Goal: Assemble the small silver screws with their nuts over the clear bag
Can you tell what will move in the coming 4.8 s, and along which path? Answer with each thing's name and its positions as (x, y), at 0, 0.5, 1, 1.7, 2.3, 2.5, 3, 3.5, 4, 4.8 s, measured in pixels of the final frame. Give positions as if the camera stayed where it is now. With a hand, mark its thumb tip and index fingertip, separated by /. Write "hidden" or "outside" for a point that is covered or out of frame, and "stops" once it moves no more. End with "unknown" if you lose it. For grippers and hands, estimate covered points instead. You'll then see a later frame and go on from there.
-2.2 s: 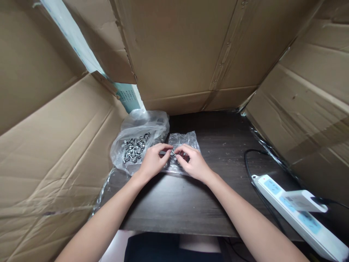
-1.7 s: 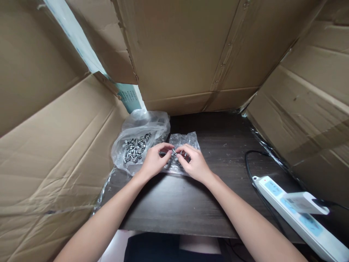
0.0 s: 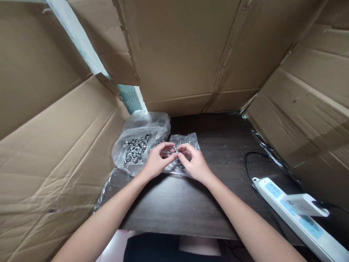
left hand: (178, 155)/(176, 146) (176, 159)/(180, 150) (178, 158)/(182, 148) (177, 157)/(179, 155) (179, 157)/(180, 155) (179, 154)/(180, 151) (178, 154)/(179, 150) (181, 154)/(180, 152) (179, 155)/(176, 154) (179, 153)/(177, 154)
right hand: (177, 154)/(177, 151) (178, 149)/(179, 146) (178, 150)/(178, 148) (178, 149)/(183, 150) (181, 152)/(185, 151) (180, 152)/(185, 151) (178, 152)/(183, 151) (176, 154)/(182, 153) (177, 154)/(179, 154) (179, 153)/(175, 152)

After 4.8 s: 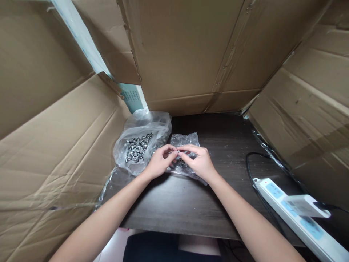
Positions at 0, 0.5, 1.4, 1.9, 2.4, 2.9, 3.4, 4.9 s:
right hand: (180, 152)/(176, 151) (179, 151)/(179, 155) (180, 152)/(180, 154) (183, 150)/(184, 157) (184, 149)/(184, 156) (181, 151)/(181, 157) (183, 148)/(191, 162) (181, 151)/(185, 160)

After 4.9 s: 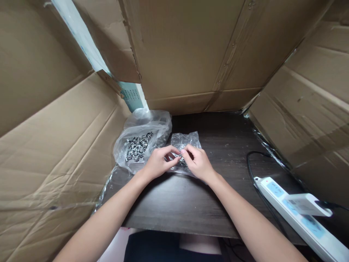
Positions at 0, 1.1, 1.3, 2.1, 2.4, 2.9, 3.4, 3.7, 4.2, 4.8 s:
small silver screw: (179, 154) (180, 153) (180, 152) (178, 150) (179, 151) (176, 149) (176, 148) (178, 150) stops
left hand: (179, 158)/(180, 156) (177, 156)/(179, 153) (178, 155)/(179, 152) (177, 153)/(177, 149) (177, 154)/(179, 149) (176, 151)/(177, 148) (176, 151)/(176, 147) (177, 152)/(178, 148) (178, 154)/(181, 150) (179, 155)/(181, 151)
right hand: (182, 150)/(186, 159) (182, 152)/(185, 159) (186, 147)/(188, 158) (189, 153)/(184, 157) (188, 152)/(180, 152) (189, 153)/(181, 156) (189, 154)/(179, 149) (182, 153)/(179, 152) (183, 150)/(182, 154) (182, 151)/(183, 156)

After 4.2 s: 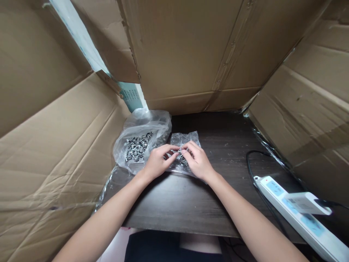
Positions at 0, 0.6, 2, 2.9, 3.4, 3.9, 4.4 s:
left hand: (178, 154)/(180, 150) (179, 154)/(181, 150) (178, 156)/(179, 157) (179, 160)/(175, 164) stops
right hand: (182, 150)/(182, 154) (182, 151)/(182, 156) (183, 150)/(183, 157) (179, 152)/(182, 163) (182, 151)/(185, 161) (181, 157)/(181, 157) (181, 155)/(180, 155)

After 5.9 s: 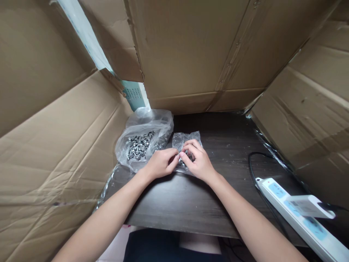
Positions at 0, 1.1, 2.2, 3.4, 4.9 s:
left hand: (179, 157)/(176, 162) (178, 157)/(175, 163) (179, 158)/(175, 164) (180, 157)/(180, 158) (179, 157)/(180, 155)
right hand: (182, 154)/(182, 154) (181, 154)/(184, 158) (182, 154)/(189, 161) (182, 152)/(188, 163) (183, 153)/(187, 160)

